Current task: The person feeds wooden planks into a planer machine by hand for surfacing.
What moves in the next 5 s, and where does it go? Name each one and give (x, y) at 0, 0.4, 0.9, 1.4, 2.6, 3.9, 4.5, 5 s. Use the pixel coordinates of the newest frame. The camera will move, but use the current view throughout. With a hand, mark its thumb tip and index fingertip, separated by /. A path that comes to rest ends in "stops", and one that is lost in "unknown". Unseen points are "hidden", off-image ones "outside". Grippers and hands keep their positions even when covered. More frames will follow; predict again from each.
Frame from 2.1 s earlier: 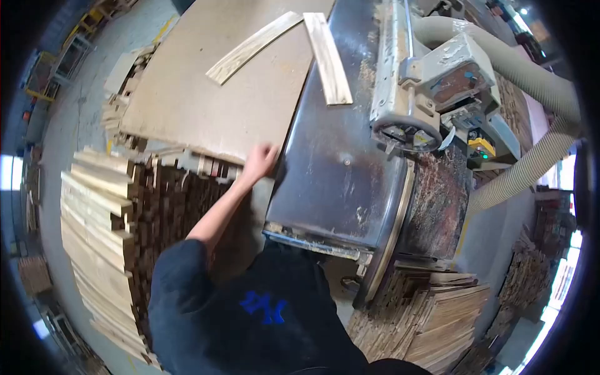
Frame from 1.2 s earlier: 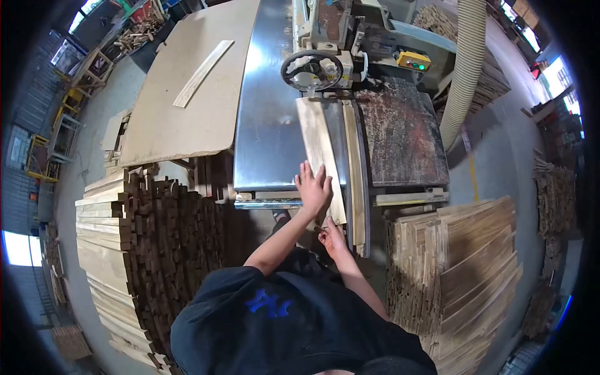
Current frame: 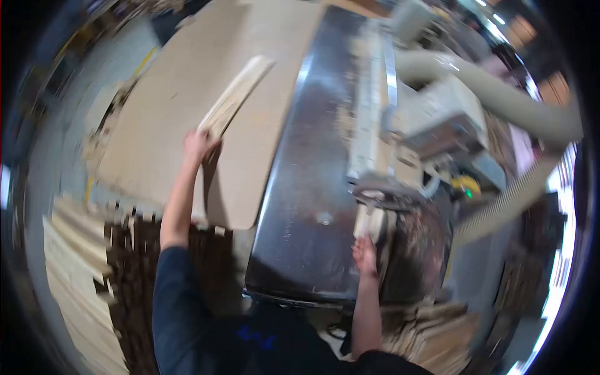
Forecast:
narrow pale wooden plank: (234, 94) (302, 229) (358, 269) (367, 242) hidden hidden hidden hidden
wide brown plank with a dark crack: hidden hidden hidden hidden (432, 353) (432, 353) (432, 353) (413, 354)
left hand: (220, 139)/(207, 130) (293, 266)/(277, 249) (346, 307)/(345, 291) (364, 262)/(360, 249) outside/(409, 367) outside/(412, 370) outside outside/(394, 365)
right hand: (365, 232)/(357, 238) (296, 286)/(291, 276) (341, 318)/(335, 317) (355, 276)/(343, 282) outside outside outside outside

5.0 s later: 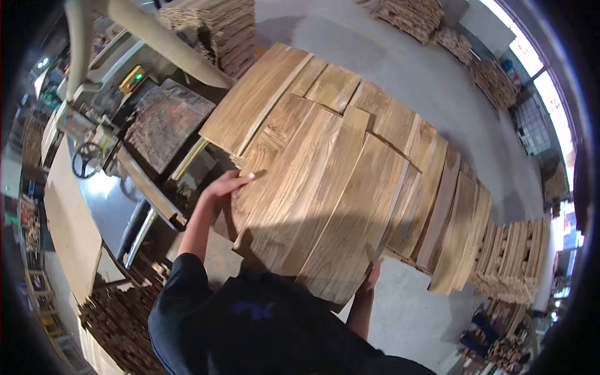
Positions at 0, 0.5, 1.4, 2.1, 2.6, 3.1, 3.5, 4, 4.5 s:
wide brown plank with a dark crack: (270, 145) (244, 121) (328, 194) (240, 235) (125, 264) (75, 250) (61, 246) (83, 253) (107, 228)
thin tan wooden strip: (333, 183) (335, 178) hidden hidden hidden hidden hidden (69, 247) (69, 247)
wide pale streaked plank: (295, 183) (301, 179) (276, 194) (192, 299) (137, 309) (98, 283) (73, 264) stops
left hand: (251, 175)/(244, 177) (220, 135)/(208, 137) (277, 163)/(299, 176) (186, 278)/(202, 270) (110, 305)/(119, 295) (73, 259)/(76, 263) (77, 241)/(72, 243) (96, 276)/(92, 279) (122, 265)/(116, 259)
right hand: (382, 261)/(360, 250) (373, 251)/(360, 243) (374, 240)/(364, 235) (309, 276)/(310, 262) (151, 250)/(158, 243) (85, 237)/(90, 224) (88, 239)/(85, 232) (108, 259)/(108, 249) (145, 257)/(147, 244)

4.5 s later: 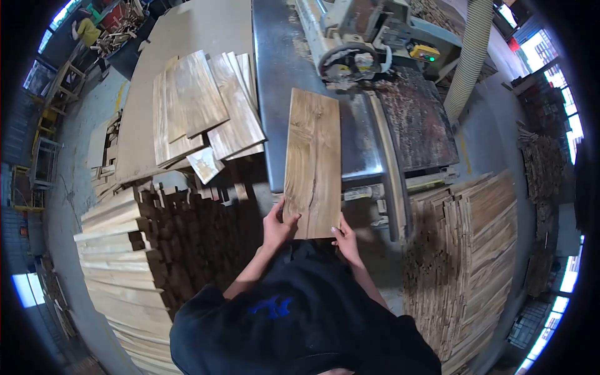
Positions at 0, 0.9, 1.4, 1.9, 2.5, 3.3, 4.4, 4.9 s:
wide brown plank with a dark crack: (313, 161) (361, 140) (334, 106) (327, 93) (330, 73) stops
wide grained wooden plank: (200, 92) (200, 92) (200, 92) (217, 113) (326, 159) (355, 117) (336, 85) hidden
wide pale plank with a tan edge: (234, 108) (234, 108) (234, 108) (234, 108) (234, 108) (234, 108) (263, 137) (342, 158)
left hand: (296, 216)/(284, 198) (357, 163)/(339, 145) (314, 105)/(307, 94) (233, 132)/(210, 137) (333, 186)/(312, 176) (351, 125)/(335, 112) (281, 175)/(261, 173) (347, 192)/(324, 175)
right hand: (332, 228)/(337, 214) (374, 196)/(363, 206) (363, 141)/(357, 152) (353, 114)/(350, 120) (363, 205)/(360, 199) (366, 151)/(359, 162) (341, 181)/(340, 172) (369, 209)/(366, 206)

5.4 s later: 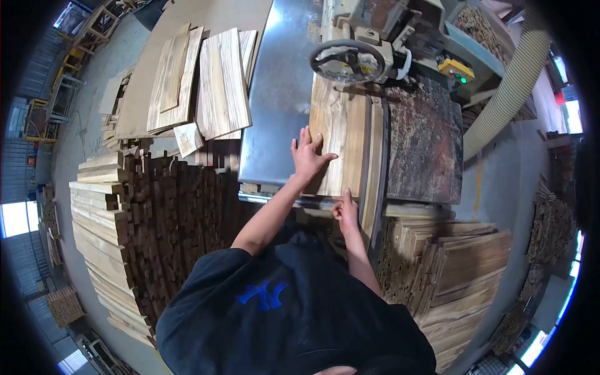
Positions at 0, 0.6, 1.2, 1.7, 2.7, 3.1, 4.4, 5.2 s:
wide brown plank with a dark crack: (318, 70) (318, 70) (318, 70) (318, 70) (318, 70) (264, 13) (333, 170) (330, 112)
wide pale plank with a tan edge: (337, 139) (327, 105) (328, 86) hidden hidden hidden hidden hidden
pale plank with a tan centre stripe: (223, 84) (216, 75) (247, 127) (301, 158) (342, 115) (336, 108) hidden hidden
left hand: (335, 159)/(319, 136) (243, 81)/(236, 82) (252, 160)/(232, 157) (304, 208)/(297, 189) (342, 130)/(329, 113) (278, 44)/(252, 33) (323, 197)/(313, 181) (322, 108)/(319, 107)
right hand: (348, 190)/(335, 201) (355, 140)/(345, 150) (310, 169)/(310, 167) (314, 238)/(315, 221) (348, 158)/(337, 169) (352, 132)/(344, 144) (338, 222)/(343, 209) (347, 154)/(354, 148)

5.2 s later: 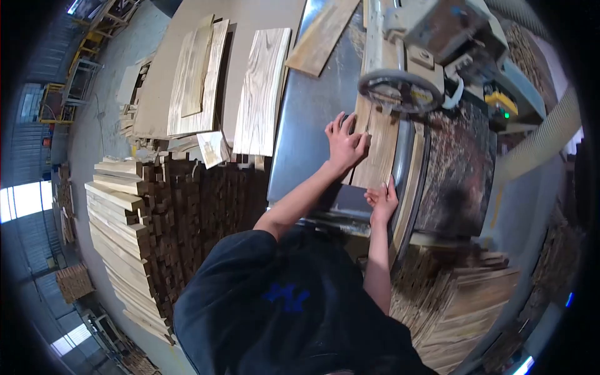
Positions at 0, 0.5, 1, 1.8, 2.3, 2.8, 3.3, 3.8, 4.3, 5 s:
wide brown plank with a dark crack: (374, 145) (374, 122) (326, 10) stops
wide grained wooden plank: (323, 36) (319, 44) (321, 165) (378, 209) (379, 169) (376, 125) (374, 111) hidden hidden hidden
wide pale plank with a tan edge: hidden hidden hidden hidden hidden (326, 20) (311, 81) (342, 203) (374, 232) (373, 221)
left hand: (364, 134)/(360, 131) (322, 82)/(306, 66) (302, 195)/(310, 183) (355, 246)/(342, 206) (361, 211)/(345, 171) (339, 58)/(316, 36) (281, 127)/(311, 122) (314, 267)/(320, 243) (332, 242)/(350, 241) (353, 260)/(346, 239)
right hand: (383, 184)/(390, 176) (386, 147)/(394, 145) (341, 204)/(343, 191) (366, 239)/(377, 224) (372, 206)/(383, 192) (383, 155)/(393, 147) (381, 128)/(393, 128) (335, 249)/(327, 246) (341, 287)/(351, 274) (351, 271)/(346, 265)

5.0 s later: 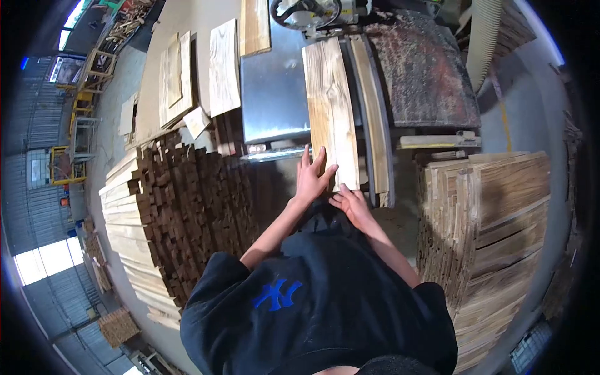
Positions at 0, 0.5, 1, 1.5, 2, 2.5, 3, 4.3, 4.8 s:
wide brown plank with a dark crack: outside outside outside outside outside outside outside (328, 106) (333, 75)
wide pale plank with a tan edge: (331, 112) (327, 67) (322, 54) (318, 41) hidden hidden hidden hidden hidden
pale plank with a tan centre stripe: (254, 25) (254, 25) (254, 17) (245, 63) (315, 120) (336, 78) (337, 65) hidden hidden
left hand: (335, 167)/(321, 149) (337, 103)/(325, 88) (270, 42)/(251, 33) (221, 97)/(251, 76) (322, 195)/(326, 170) (324, 125)/(327, 104) (261, 11)/(250, 7) (326, 180)/(320, 160) (329, 129)/(322, 109)
right hand: (341, 186)/(336, 183) (346, 118)/(339, 132) (343, 77)/(335, 88) (318, 84)/(311, 88) (339, 178)/(335, 175) (349, 118)/(340, 130) (345, 84)/(338, 95) (351, 167)/(349, 165) (348, 121)/(339, 134)

